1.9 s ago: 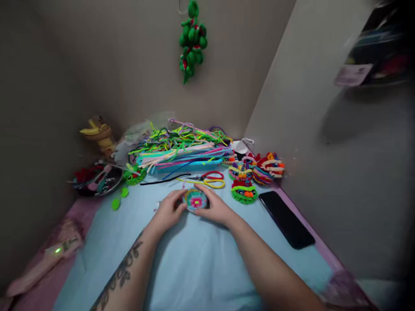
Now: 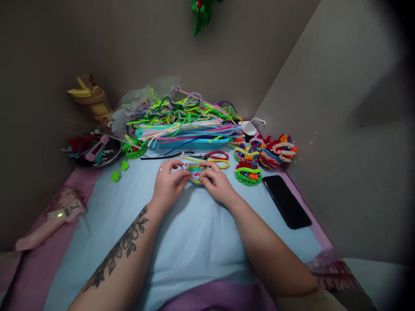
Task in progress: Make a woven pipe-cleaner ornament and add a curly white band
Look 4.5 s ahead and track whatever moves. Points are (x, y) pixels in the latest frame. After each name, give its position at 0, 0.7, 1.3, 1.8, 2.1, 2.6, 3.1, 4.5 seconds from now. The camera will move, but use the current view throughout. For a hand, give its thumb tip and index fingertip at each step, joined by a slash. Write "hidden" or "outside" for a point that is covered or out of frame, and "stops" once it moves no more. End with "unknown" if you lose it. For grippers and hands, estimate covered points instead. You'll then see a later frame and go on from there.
left hand: (190, 175)/(191, 173) (195, 179)/(195, 177) (195, 177)/(184, 156) (195, 175)/(188, 157) (199, 176)/(191, 158) (196, 177)/(190, 160) (199, 186)/(199, 165) (199, 182)/(194, 163)
right hand: (201, 177)/(200, 181) (203, 176)/(201, 180) (206, 168)/(206, 173) (198, 175)/(199, 179) (200, 175)/(200, 182) (209, 171)/(208, 163) (214, 169)/(208, 169) (212, 174)/(201, 164)

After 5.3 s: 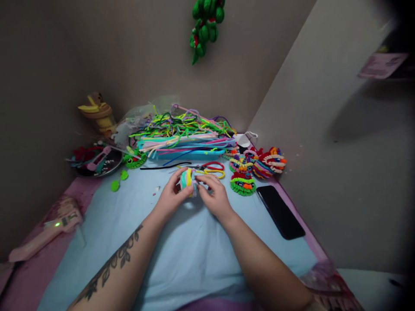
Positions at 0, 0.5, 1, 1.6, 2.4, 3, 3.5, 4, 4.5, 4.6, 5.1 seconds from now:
multicolored woven pipe-cleaner ornament: (188, 181) (192, 187) (185, 182) (191, 189) (193, 191) (192, 190) (192, 191) (192, 191) (192, 191) (192, 191) (188, 186)
left hand: (193, 186)/(188, 169) (194, 186)/(192, 173) (188, 179)/(186, 171) (192, 184)/(194, 177) (195, 187)/(197, 178) (197, 190)/(197, 180) (196, 191)/(197, 181) (194, 190)/(196, 180) (195, 191)/(197, 180) (195, 190)/(196, 179) (191, 184)/(188, 175)
right hand: (201, 186)/(194, 178) (200, 186)/(194, 187) (196, 188)/(193, 186) (200, 185)/(202, 185) (198, 189)/(199, 188) (196, 185)/(200, 187) (196, 185)/(200, 187) (195, 186)/(199, 188) (194, 188)/(198, 190) (194, 188)/(198, 190) (195, 193)/(190, 195)

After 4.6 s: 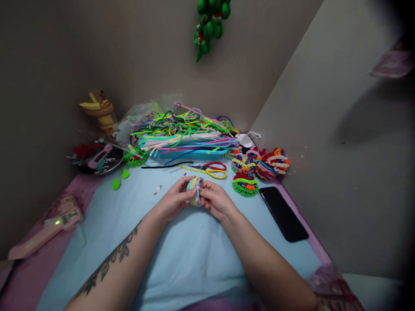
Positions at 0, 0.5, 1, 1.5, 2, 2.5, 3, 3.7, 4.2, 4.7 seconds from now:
multicolored woven pipe-cleaner ornament: (194, 191) (189, 186) (192, 189) (192, 187) (191, 186) (192, 187) (192, 185) (205, 197) (190, 182) (196, 184)
left hand: (197, 191)/(198, 179) (193, 184)/(190, 175) (197, 188)/(194, 177) (196, 186)/(193, 175) (202, 196)/(193, 176) (202, 195)/(194, 177) (202, 196)/(192, 175) (208, 211)/(208, 186) (199, 190)/(190, 172) (192, 183)/(189, 172)
right hand: (196, 189)/(200, 190) (197, 193)/(191, 195) (197, 192)/(194, 193) (195, 192)/(198, 185) (198, 187)/(200, 189) (199, 186)/(201, 185) (199, 185)/(202, 191) (211, 179)/(211, 180) (203, 182)/(202, 182) (201, 186)/(201, 188)

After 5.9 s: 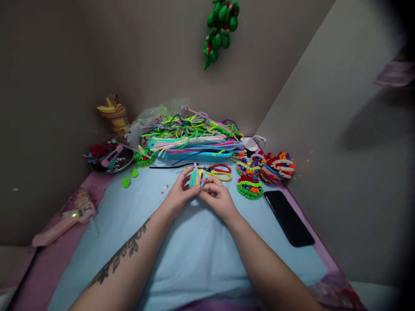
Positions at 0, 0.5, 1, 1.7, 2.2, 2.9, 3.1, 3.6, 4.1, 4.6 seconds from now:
multicolored woven pipe-cleaner ornament: (195, 180) (193, 182) (195, 183) (202, 190) (199, 188) (201, 194) (202, 195) (201, 194) (196, 188) (196, 186)
left hand: (201, 186)/(194, 169) (200, 190)/(194, 170) (200, 191)/(197, 172) (210, 202)/(204, 176) (208, 196)/(203, 175) (203, 194)/(209, 183) (204, 195)/(210, 183) (205, 196)/(210, 183) (201, 188)/(201, 175) (203, 189)/(200, 175)
right hand: (199, 193)/(199, 193) (207, 186)/(207, 183) (208, 187)/(208, 190) (207, 183)/(205, 182) (207, 182)/(203, 181) (205, 188)/(204, 185) (207, 187)/(205, 188) (207, 189)/(205, 189) (204, 189)/(202, 185) (202, 188)/(203, 190)

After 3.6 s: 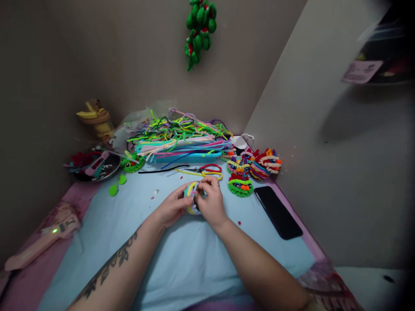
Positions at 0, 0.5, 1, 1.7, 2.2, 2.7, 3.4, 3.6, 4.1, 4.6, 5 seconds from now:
multicolored woven pipe-cleaner ornament: (191, 198) (186, 192) (186, 190) (184, 188) (187, 191) (190, 192) (190, 192) (191, 193) (191, 192) (184, 186) (185, 186)
left hand: (195, 199)/(200, 186) (190, 191)/(191, 179) (193, 193)/(190, 178) (188, 189)/(186, 176) (193, 194)/(189, 179) (197, 198)/(194, 181) (196, 198)/(193, 180) (197, 199)/(194, 181) (196, 197)/(193, 180) (190, 188)/(185, 174) (194, 192)/(187, 175)

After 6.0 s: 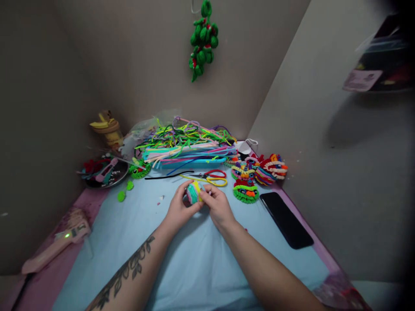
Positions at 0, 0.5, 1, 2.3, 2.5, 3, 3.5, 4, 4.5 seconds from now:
left hand: (202, 202)/(193, 182) (198, 202)/(194, 181) (200, 199)/(192, 181) (196, 193)/(185, 176) (196, 193)/(185, 176) (199, 196)/(189, 180) (198, 196)/(187, 177) (196, 193)/(185, 176) (195, 192)/(188, 182)
right hand: (200, 192)/(203, 195) (198, 194)/(203, 203) (202, 194)/(203, 194) (206, 185)/(199, 187) (200, 191)/(198, 191) (201, 193)/(200, 183) (200, 194)/(196, 190) (205, 188)/(199, 184) (203, 192)/(204, 186)

